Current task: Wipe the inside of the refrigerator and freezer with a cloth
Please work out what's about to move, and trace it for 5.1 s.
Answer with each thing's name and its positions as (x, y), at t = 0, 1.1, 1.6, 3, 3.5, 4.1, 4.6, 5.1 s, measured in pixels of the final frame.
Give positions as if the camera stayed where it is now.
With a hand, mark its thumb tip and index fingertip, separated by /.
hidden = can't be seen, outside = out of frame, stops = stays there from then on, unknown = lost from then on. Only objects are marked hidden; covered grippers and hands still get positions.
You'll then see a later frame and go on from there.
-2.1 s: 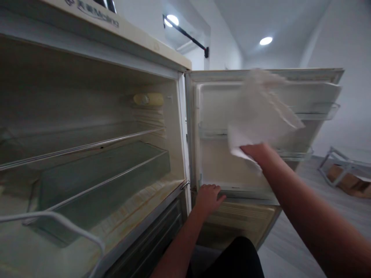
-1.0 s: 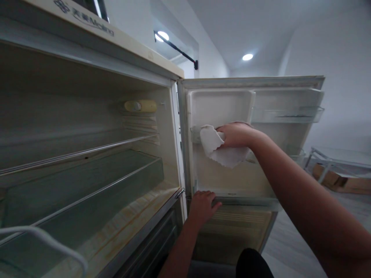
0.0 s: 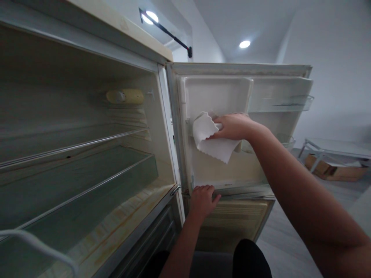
white cloth: (216, 139) (208, 131) (190, 131) (224, 129) (213, 118) (199, 105) stops
refrigerator door with clear shelves: (238, 135) (244, 138) (241, 137) (235, 137) (234, 139) (240, 144) stops
left hand: (219, 196)/(213, 194) (215, 203)/(208, 201) (215, 203)/(207, 201) (220, 192)/(215, 190) (220, 194)/(214, 192) (210, 206)/(204, 204) (208, 210)/(202, 205) (210, 206)/(203, 203)
right hand: (209, 137)/(215, 128) (206, 133)/(207, 125) (186, 129)/(185, 125) (229, 128)/(227, 127) unknown

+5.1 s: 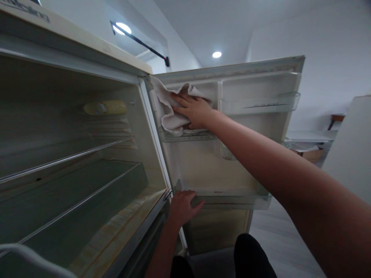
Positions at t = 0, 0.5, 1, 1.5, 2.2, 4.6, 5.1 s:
white cloth: (179, 110) (179, 110) (178, 110) (179, 106) (184, 109) (226, 85) (243, 95)
refrigerator door with clear shelves: (219, 141) (216, 140) (217, 140) (219, 139) (217, 137) (213, 138) (213, 136)
right hand: (185, 127)/(172, 110) (185, 125)/(173, 107) (181, 122)/(176, 110) (183, 124)/(173, 111) (196, 121)/(180, 109) (229, 94)/(224, 95) (243, 100)/(251, 97)

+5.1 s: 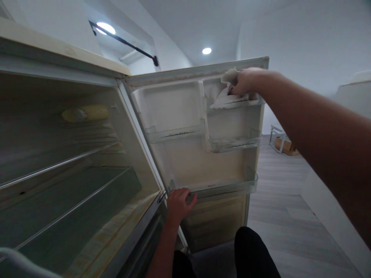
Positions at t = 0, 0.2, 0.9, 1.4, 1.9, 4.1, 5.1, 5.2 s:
white cloth: (227, 91) (223, 93) hidden hidden (217, 94) (218, 90) stops
right hand: (227, 96)/(235, 93) (223, 99)/(224, 98) unknown

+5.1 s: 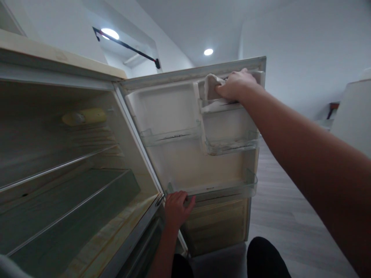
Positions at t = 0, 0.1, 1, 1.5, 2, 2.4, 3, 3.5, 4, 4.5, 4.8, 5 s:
white cloth: (217, 90) (216, 90) (233, 107) (224, 133) (227, 131) (236, 128) (242, 127) (226, 130) (243, 128) (216, 137) (219, 141) (220, 140)
right hand: (214, 89)/(226, 85) (214, 90)/(224, 86) (219, 132)/(206, 118) (211, 147)/(205, 140) (223, 137)/(215, 124) (230, 135)/(225, 122) (234, 136)/(233, 120) (212, 133)/(206, 124) (236, 134)/(231, 120) (212, 134)/(210, 129) (208, 148)/(210, 152) (209, 146)/(212, 149)

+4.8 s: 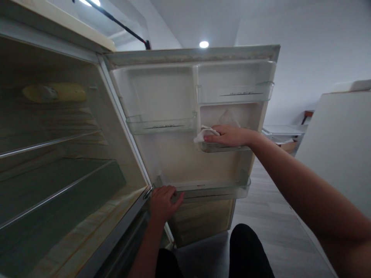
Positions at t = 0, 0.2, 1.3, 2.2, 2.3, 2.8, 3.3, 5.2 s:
white cloth: (216, 133) (216, 133) (256, 124) (241, 135) (236, 134) (209, 132) (234, 130) (191, 240)
refrigerator door with clear shelves: (195, 130) (194, 130) (192, 129) (194, 128) (193, 128) (191, 128) (191, 128) (203, 132)
left hand: (182, 192)/(175, 197) (182, 192)/(175, 198) (182, 192)/(175, 198) (185, 188)/(179, 194) (186, 187)/(180, 193) (189, 184)/(183, 189) (191, 181)/(185, 186) (175, 226)/(179, 220)
right hand: (204, 139)/(206, 144) (205, 137)/(207, 141) (245, 137)/(236, 132) (244, 143)/(238, 132) (241, 142)/(234, 131) (205, 142)/(197, 131) (240, 135)/(235, 122) (205, 224)/(197, 225)

